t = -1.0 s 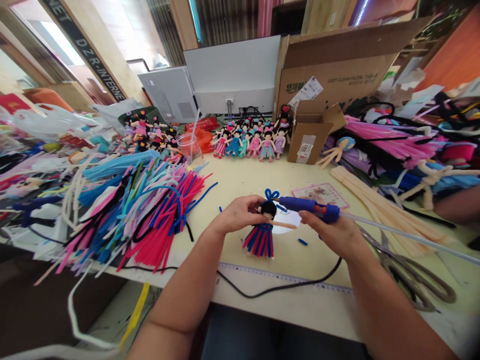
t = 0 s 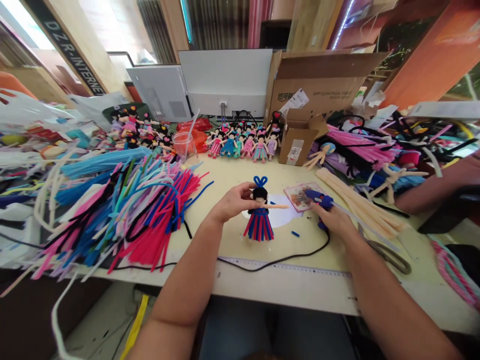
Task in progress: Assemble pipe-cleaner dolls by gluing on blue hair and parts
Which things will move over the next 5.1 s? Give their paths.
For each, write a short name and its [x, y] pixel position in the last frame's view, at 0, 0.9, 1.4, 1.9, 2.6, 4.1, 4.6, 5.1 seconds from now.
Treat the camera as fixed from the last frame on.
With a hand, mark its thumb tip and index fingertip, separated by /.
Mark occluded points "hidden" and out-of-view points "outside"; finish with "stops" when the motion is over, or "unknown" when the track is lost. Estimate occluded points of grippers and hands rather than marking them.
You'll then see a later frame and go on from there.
pipe-cleaner doll with blue and red skirt: [259, 214] [253, 210] [231, 200] [235, 211] [255, 218] [265, 224] stops
blue hot glue gun: [320, 198] [321, 206] [325, 209] stops
left hand: [263, 206]/[262, 189] [254, 203]/[253, 191] [230, 191]/[227, 179] [236, 202]/[236, 189] [257, 208]/[257, 197] [262, 208]/[268, 198] [262, 208]/[266, 198] [269, 216]/[271, 206]

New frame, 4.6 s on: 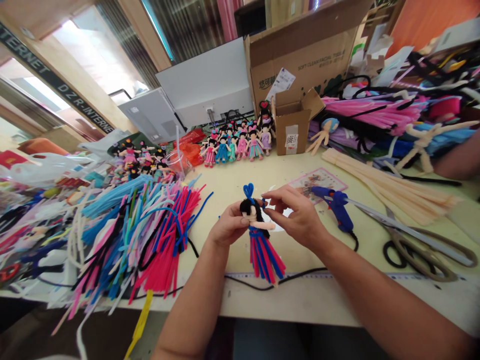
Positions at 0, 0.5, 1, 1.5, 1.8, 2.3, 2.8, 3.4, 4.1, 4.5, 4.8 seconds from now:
short blue pipe-cleaner piece: [264, 203] [272, 198] [267, 204] [266, 205] [265, 205] [266, 205] hidden hidden hidden hidden hidden
left hand: [251, 221]/[259, 205] [264, 226]/[267, 212] [271, 232]/[273, 219] [270, 232]/[273, 220] [270, 232]/[272, 220] [269, 233]/[273, 219] [271, 233]/[273, 221] [272, 233]/[274, 221] [272, 234]/[275, 222] [274, 235]/[276, 224] [275, 236]/[277, 226]
right hand: [267, 208]/[262, 198] [277, 203]/[271, 193] [273, 208]/[262, 201] [273, 208]/[262, 201] [273, 207]/[263, 203] [271, 208]/[263, 204] [275, 201]/[271, 196] [268, 208]/[267, 203] stops

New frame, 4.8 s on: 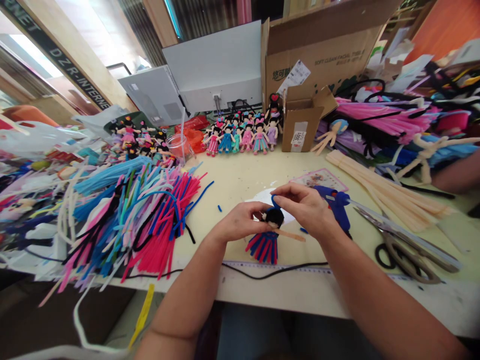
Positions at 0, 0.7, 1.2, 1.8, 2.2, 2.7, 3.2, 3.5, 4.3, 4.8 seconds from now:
pipe-cleaner doll with blue and red skirt: [266, 235] [265, 234] [266, 234] [267, 235] [265, 234] [265, 234] [266, 234] [266, 231] [264, 218] [261, 217]
left hand: [275, 228]/[278, 219] [273, 227]/[277, 216] [274, 228]/[278, 218] [275, 229]/[279, 220] [274, 226]/[277, 217] [275, 228]/[279, 218] [274, 228]/[278, 218] [273, 224]/[275, 213] [264, 210]/[262, 198] [262, 211]/[261, 198]
right hand: [275, 199]/[273, 196] [274, 203]/[269, 196] [276, 200]/[272, 194] [276, 201]/[275, 198] [274, 202]/[271, 195] [275, 202]/[272, 196] [276, 199]/[275, 197] [282, 191]/[278, 188] [338, 217]/[346, 221] [326, 203]/[326, 201]

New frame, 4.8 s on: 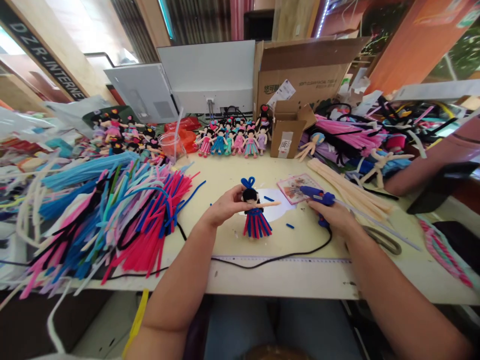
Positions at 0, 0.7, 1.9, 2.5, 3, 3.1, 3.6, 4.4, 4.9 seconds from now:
blue hot glue gun: [321, 198] [292, 182] [289, 185] [289, 184] [291, 184] stops
right hand: [308, 201]/[307, 201] [285, 193]/[282, 195] [280, 194]/[278, 193] [280, 193]/[280, 194] [280, 192]/[283, 194] stops

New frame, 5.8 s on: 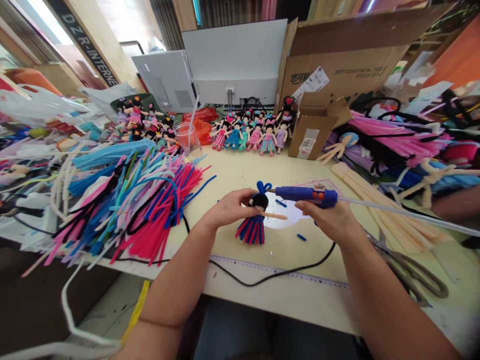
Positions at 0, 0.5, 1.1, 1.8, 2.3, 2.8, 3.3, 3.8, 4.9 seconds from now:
blue hot glue gun: [310, 196] [311, 196] [313, 195] [319, 192] [309, 195] [316, 194] [316, 191] [411, 161] [342, 215]
right hand: [294, 201]/[295, 204] [296, 200]/[294, 200] [298, 200]/[298, 201] [303, 196]/[303, 205] [295, 201]/[292, 200] [300, 200]/[298, 205] [302, 195]/[296, 202] [402, 157]/[382, 166] [334, 244]/[335, 251]

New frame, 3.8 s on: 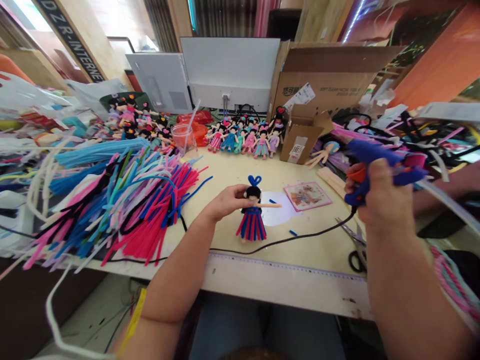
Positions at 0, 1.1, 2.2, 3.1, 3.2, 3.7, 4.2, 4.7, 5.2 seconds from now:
pipe-cleaner doll with blue and red skirt: [252, 213] [254, 212] [256, 212] [257, 214] [257, 214] [257, 213] [258, 214] [261, 219] [263, 222]
blue hot glue gun: [379, 165] [330, 212] stops
short blue pipe-cleaner piece: [293, 233] [293, 233] [279, 194] [284, 192] [285, 191] [286, 192] [285, 192] stops
left hand: [256, 205]/[257, 195] [257, 203]/[258, 193] [259, 205]/[258, 194] [261, 206]/[260, 195] [261, 206]/[260, 195] [261, 207]/[261, 195] [261, 207]/[261, 196] [265, 211]/[265, 200] [269, 216]/[270, 204]
right hand: [373, 161]/[358, 169] [321, 237]/[322, 244] [280, 198]/[279, 194] [284, 194]/[285, 191] [283, 195]/[284, 190] [287, 196]/[286, 193] [283, 196]/[282, 188] [284, 198]/[278, 192] [281, 198]/[276, 188]

